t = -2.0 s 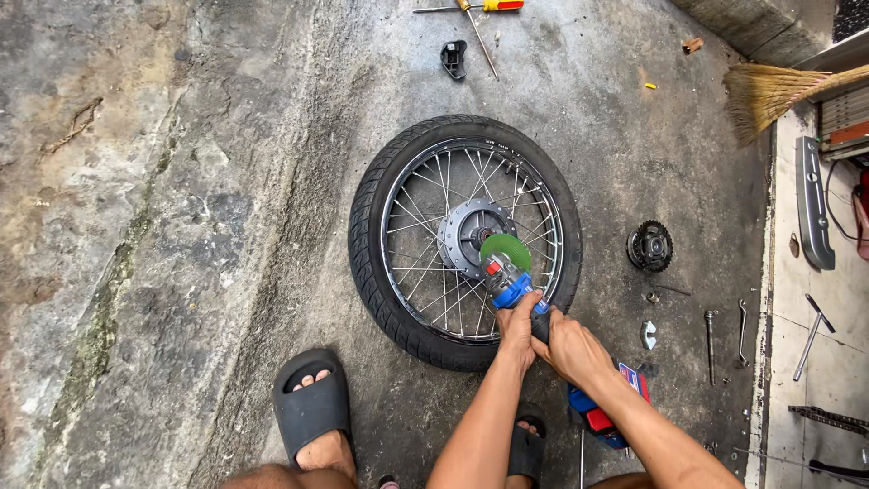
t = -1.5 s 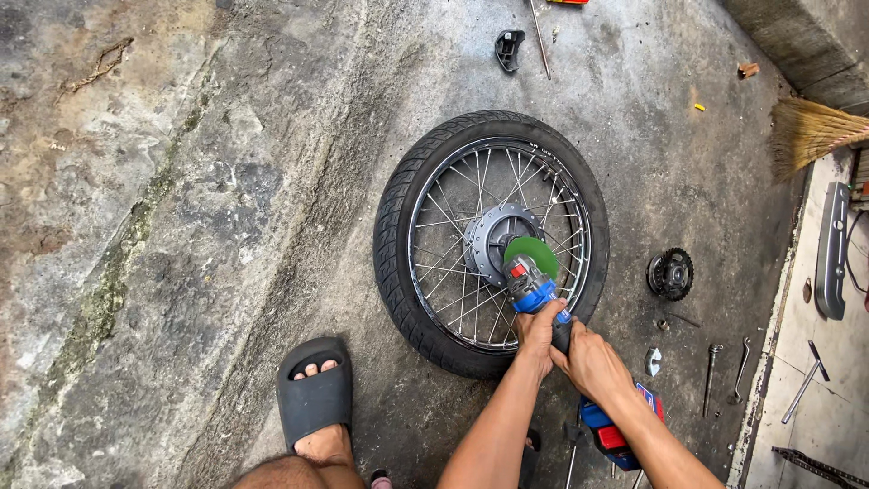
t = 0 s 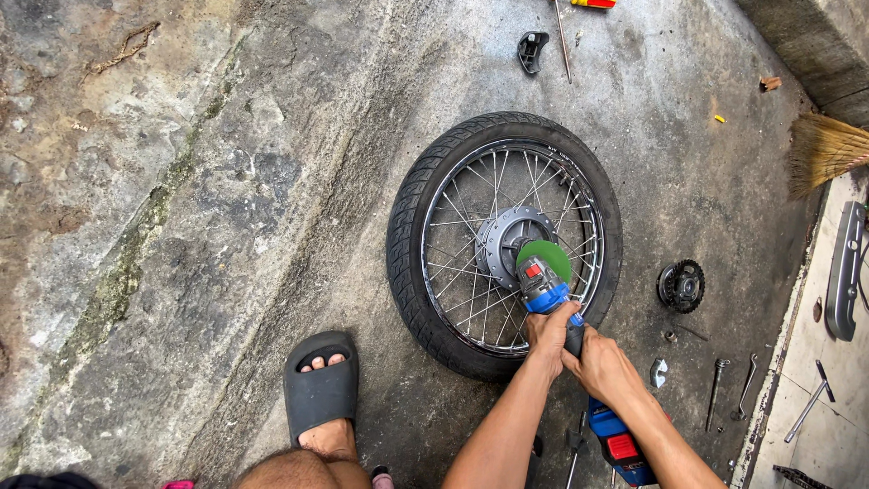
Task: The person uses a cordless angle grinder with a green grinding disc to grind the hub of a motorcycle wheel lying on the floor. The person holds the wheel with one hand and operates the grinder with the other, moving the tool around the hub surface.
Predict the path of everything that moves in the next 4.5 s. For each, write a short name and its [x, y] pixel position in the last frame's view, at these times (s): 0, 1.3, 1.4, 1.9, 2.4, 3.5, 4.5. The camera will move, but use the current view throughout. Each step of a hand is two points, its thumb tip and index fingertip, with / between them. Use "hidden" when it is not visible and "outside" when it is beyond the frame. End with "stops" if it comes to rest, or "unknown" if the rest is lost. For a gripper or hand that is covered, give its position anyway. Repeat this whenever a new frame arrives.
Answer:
blue cordless angle grinder with green disc: [568, 325] [572, 318] [573, 316] [601, 317] [582, 328] [567, 314] [573, 302]
left hand: [576, 305]/[566, 315] [577, 298]/[569, 310] [578, 295]/[570, 307] [611, 294]/[601, 304] [585, 304]/[577, 320] [571, 288]/[564, 305] [577, 270]/[565, 285]
right hand: [559, 351]/[580, 343] [563, 346]/[582, 338] [563, 343]/[581, 338] [589, 344]/[612, 345] [571, 352]/[598, 357] [559, 339]/[582, 349] [562, 316]/[585, 335]

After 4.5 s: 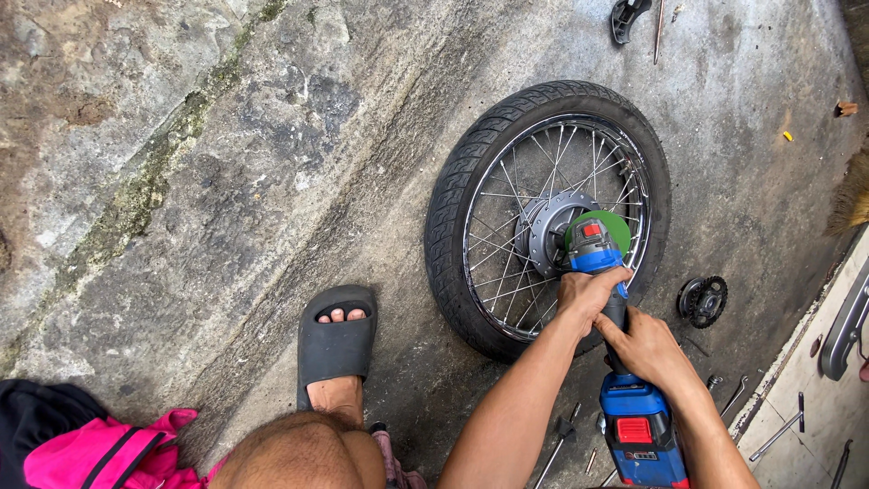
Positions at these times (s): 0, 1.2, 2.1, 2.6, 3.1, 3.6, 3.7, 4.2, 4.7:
blue cordless angle grinder with green disc: [614, 302] [617, 304] [621, 296] [625, 293] [620, 295] [614, 294] [614, 295] [611, 302] [630, 309]
left hand: [631, 271]/[608, 282] [635, 268]/[608, 283] [635, 260]/[600, 281] [635, 254]/[599, 276] [628, 253]/[592, 274] [627, 256]/[591, 278] [627, 256]/[592, 278] [631, 261]/[600, 284] [655, 271]/[622, 286]

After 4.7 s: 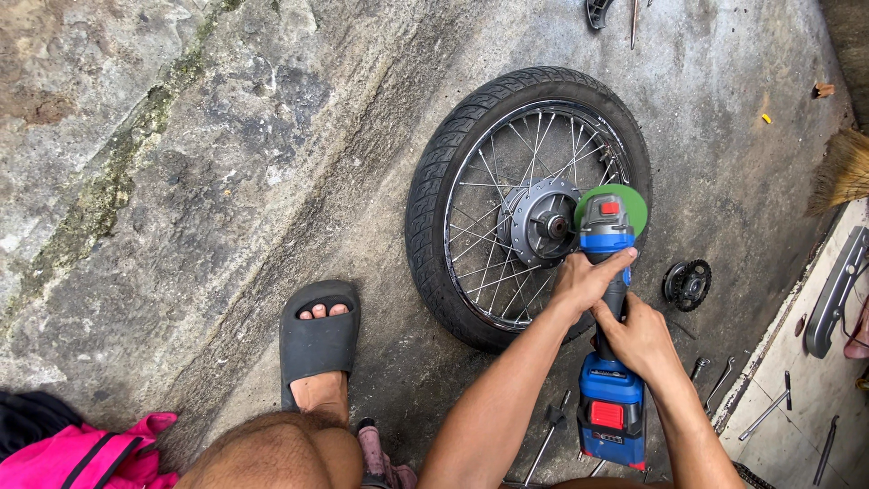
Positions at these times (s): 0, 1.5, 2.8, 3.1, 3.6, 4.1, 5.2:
blue cordless angle grinder with green disc: [614, 292] [601, 311] [598, 304] [597, 303] [599, 300] [598, 300] [644, 276]
left hand: [635, 252]/[605, 269] [615, 288]/[598, 292] [613, 279]/[594, 286] [612, 278]/[594, 285] [614, 276]/[595, 282] [611, 275]/[593, 283] [604, 246]/[590, 241]
right hand: [595, 302]/[609, 318] [585, 327]/[608, 328] [584, 319]/[605, 321] [579, 317]/[604, 321] [581, 313]/[604, 319] [581, 313]/[604, 319] [624, 281]/[638, 300]

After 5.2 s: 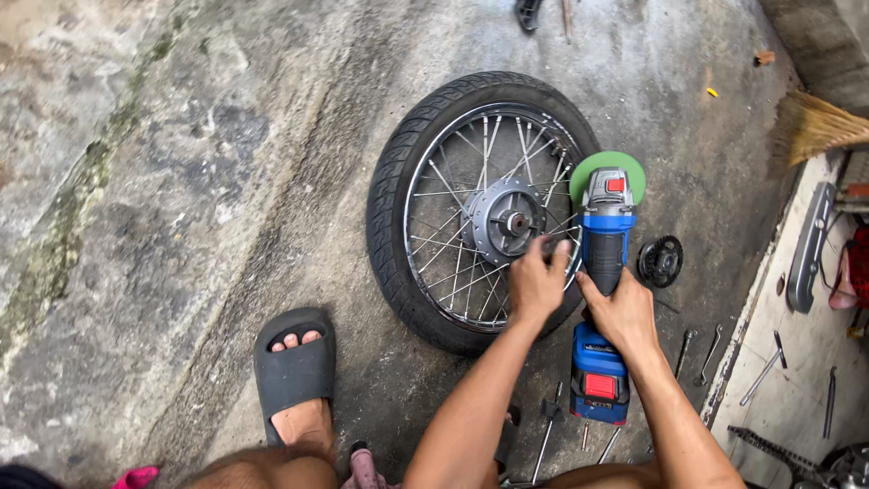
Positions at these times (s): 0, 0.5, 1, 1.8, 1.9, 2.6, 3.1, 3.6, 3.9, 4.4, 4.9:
blue cordless angle grinder with green disc: [604, 265] [617, 291] [687, 350] outside outside [556, 349] [552, 334] [553, 331] stops
spoked motorcycle wheel with black tire: [490, 213] [491, 216] [472, 218] [497, 232] stops
left hand: [560, 242]/[549, 238] [464, 237]/[444, 213] [429, 234]/[421, 231] [489, 302]/[482, 292] [515, 323]/[506, 305] [563, 323]/[559, 325] [562, 313]/[551, 310] [563, 308]/[555, 306] stops
right hand: [586, 273]/[603, 289] [601, 296]/[615, 306] [670, 360]/[676, 370] outside outside [550, 369]/[571, 363] [544, 353]/[568, 340] [543, 349]/[570, 340] [543, 345]/[568, 335] [546, 348]/[571, 338] [544, 344]/[570, 332]

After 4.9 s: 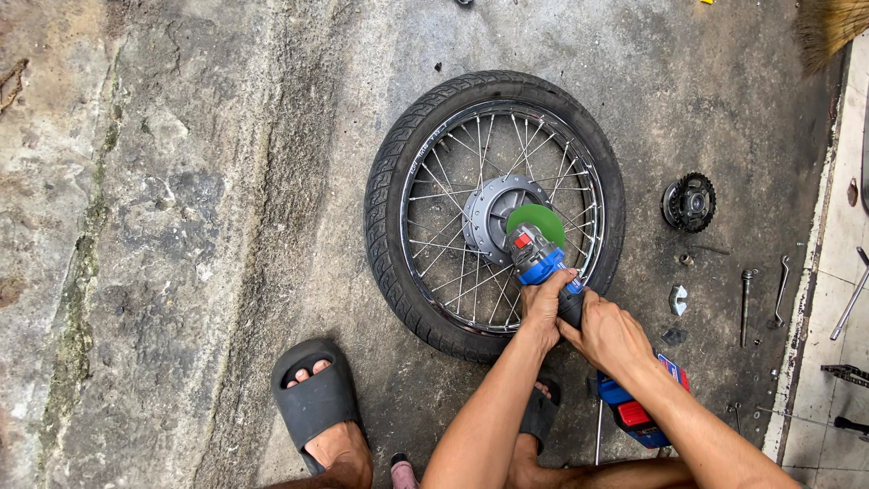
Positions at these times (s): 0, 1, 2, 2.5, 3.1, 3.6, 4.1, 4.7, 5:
blue cordless angle grinder with green disc: [569, 297] [585, 304] [582, 300] [583, 297] [582, 297] [593, 290] [589, 299] stops
left hand: [576, 272]/[565, 271] [590, 277]/[580, 281] [589, 271]/[581, 271] [589, 271]/[579, 272] [590, 270]/[580, 270] [598, 263]/[586, 266] [600, 274]/[590, 271] [600, 269]/[590, 265] [600, 267]/[588, 264]
right hand: [557, 321]/[587, 301] [573, 327]/[599, 317] [569, 323]/[601, 300] [569, 322]/[601, 302] [569, 322]/[600, 301] [576, 312]/[606, 300] [575, 324]/[608, 311] stops

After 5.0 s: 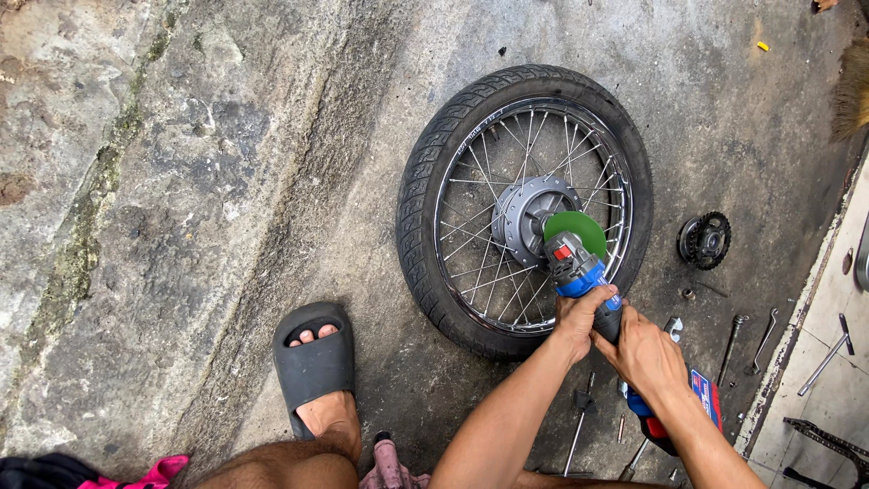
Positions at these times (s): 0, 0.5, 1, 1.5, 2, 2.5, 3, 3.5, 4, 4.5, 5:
blue cordless angle grinder with green disc: [607, 311] [604, 309] [619, 302] [604, 306] [602, 301] [603, 297] [601, 294] [602, 292] [613, 293] [604, 296] [601, 296]
left hand: [627, 284]/[612, 279] [624, 284]/[610, 280] [629, 279]/[613, 278] [612, 279]/[596, 288] [612, 273]/[593, 284] [613, 268]/[593, 278] [610, 265]/[591, 275] [614, 263]/[594, 273] [630, 256]/[610, 269] [603, 261]/[590, 288] [599, 257]/[588, 287]
right hand: [590, 334]/[620, 324] [588, 330]/[620, 324] [599, 322]/[627, 317] [587, 330]/[612, 332] [587, 320]/[611, 325] [589, 314]/[612, 324] [586, 310]/[609, 321] [584, 304]/[610, 320] [594, 304]/[618, 320] [589, 309]/[602, 338] [585, 303]/[599, 336]

